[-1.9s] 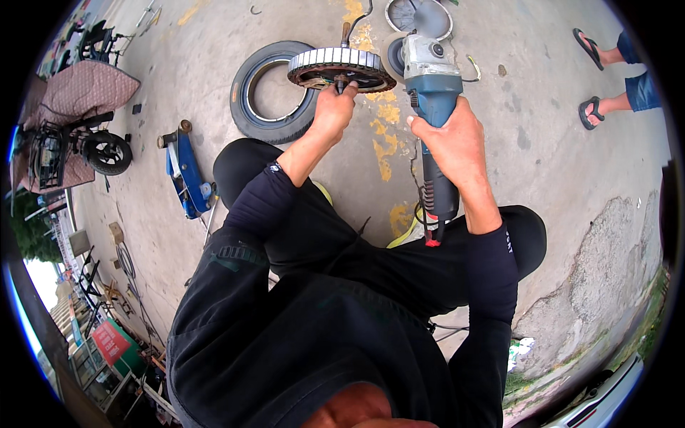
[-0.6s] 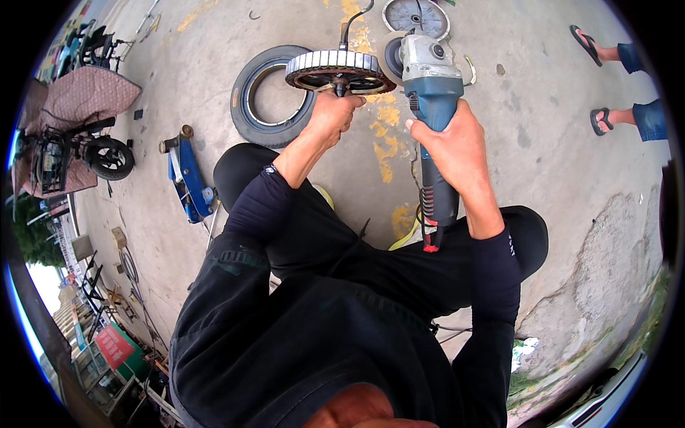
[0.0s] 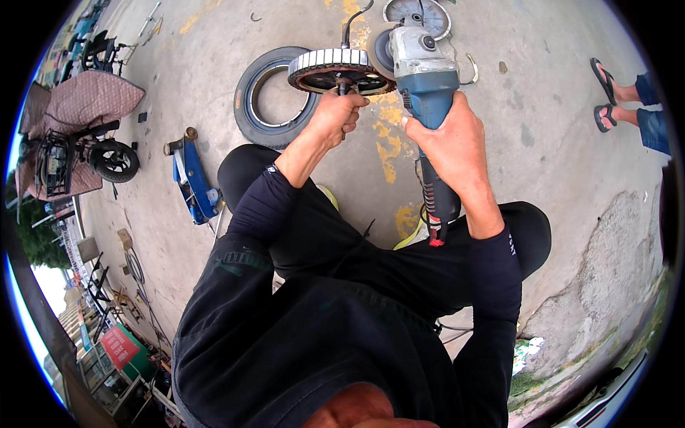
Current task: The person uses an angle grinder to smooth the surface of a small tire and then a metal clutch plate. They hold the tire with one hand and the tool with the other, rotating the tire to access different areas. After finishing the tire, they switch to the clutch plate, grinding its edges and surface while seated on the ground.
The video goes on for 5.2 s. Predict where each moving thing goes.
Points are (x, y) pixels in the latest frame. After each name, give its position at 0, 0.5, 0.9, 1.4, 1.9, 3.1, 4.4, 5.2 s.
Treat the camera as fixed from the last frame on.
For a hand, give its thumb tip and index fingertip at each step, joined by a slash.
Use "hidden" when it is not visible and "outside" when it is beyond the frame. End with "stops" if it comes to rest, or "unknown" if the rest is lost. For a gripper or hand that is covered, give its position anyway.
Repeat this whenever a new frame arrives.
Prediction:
blue angle grinder: (434, 124) (441, 127) (440, 127) (426, 121) (443, 124) (517, 137) (478, 134) (462, 142)
round metal hub motor stator with axle: (342, 72) (342, 74) (341, 74) (341, 72) (338, 70) (358, 68) hidden (352, 56)
left hand: (368, 101)/(352, 100) (366, 104)/(349, 102) (365, 103)/(349, 103) (369, 100)/(353, 101) (363, 97)/(349, 99) (378, 91)/(361, 93) unknown

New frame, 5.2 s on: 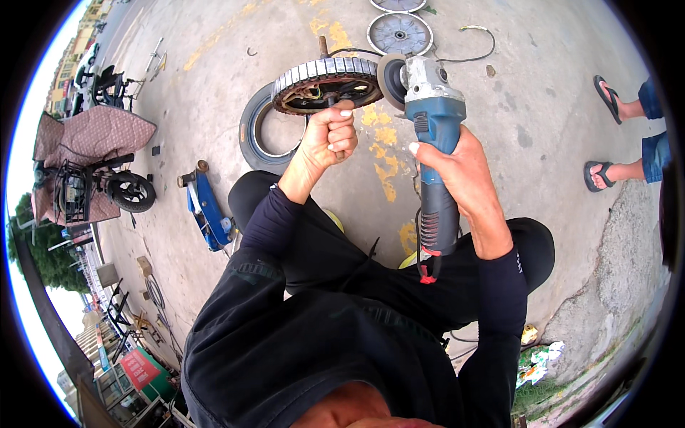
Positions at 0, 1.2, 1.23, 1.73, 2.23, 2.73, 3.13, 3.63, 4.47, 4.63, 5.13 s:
blue angle grinder: (437, 153) (437, 149) (437, 150) (431, 148) (435, 149) (424, 144) (427, 142) (430, 146) (417, 144) (419, 143) (481, 150)
round metal hub motor stator with axle: (329, 86) (333, 90) (333, 90) (335, 91) (335, 93) (338, 96) (338, 96) (340, 98) (343, 100) (343, 99) (347, 111)
left hand: (346, 112)/(328, 117) (357, 119)/(336, 121) (358, 119)/(337, 121) (361, 120)/(339, 122) (364, 122)/(342, 122) (367, 124)/(347, 123) (368, 125)/(349, 125) (369, 125)/(353, 124) (368, 123)/(357, 125) (367, 124)/(357, 124) (362, 136)/(356, 136)
right hand: (417, 147)/(426, 137) (416, 141)/(427, 131) (416, 141)/(427, 131) (412, 141)/(420, 131) (416, 142)/(426, 133) (405, 142)/(421, 130) (406, 138)/(428, 129) (410, 141)/(430, 131) (399, 144)/(421, 131) (400, 144)/(422, 131) (487, 114)/(479, 128)

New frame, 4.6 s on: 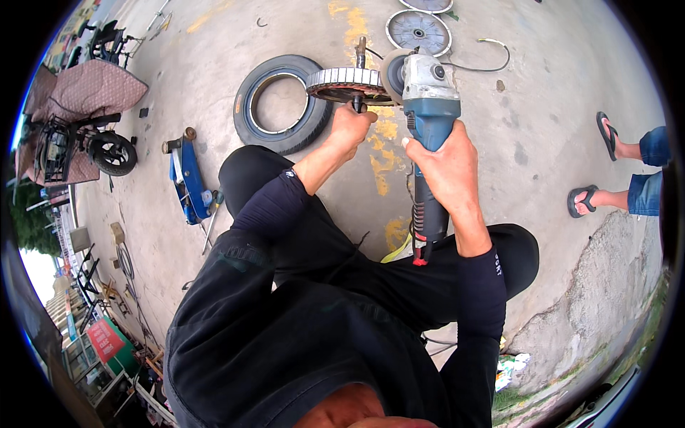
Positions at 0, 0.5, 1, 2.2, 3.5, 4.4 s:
blue angle grinder: (430, 144) (486, 162) (480, 149) (509, 161) (526, 150) (385, 132)
round metal hub motor stator with axle: (355, 86) (354, 98) (374, 121) (426, 108) (444, 94) (403, 94)
left hand: (374, 115)/(365, 113) (365, 126)/(359, 125) (369, 139)/(361, 136) (449, 121)/(450, 124) (436, 110)/(436, 91) (405, 196)/(420, 185)
right hand: (412, 142)/(435, 133) (499, 129)/(487, 140) (498, 115)/(482, 129) (527, 120)/(509, 128) (547, 120)/(528, 123) (372, 130)/(382, 133)

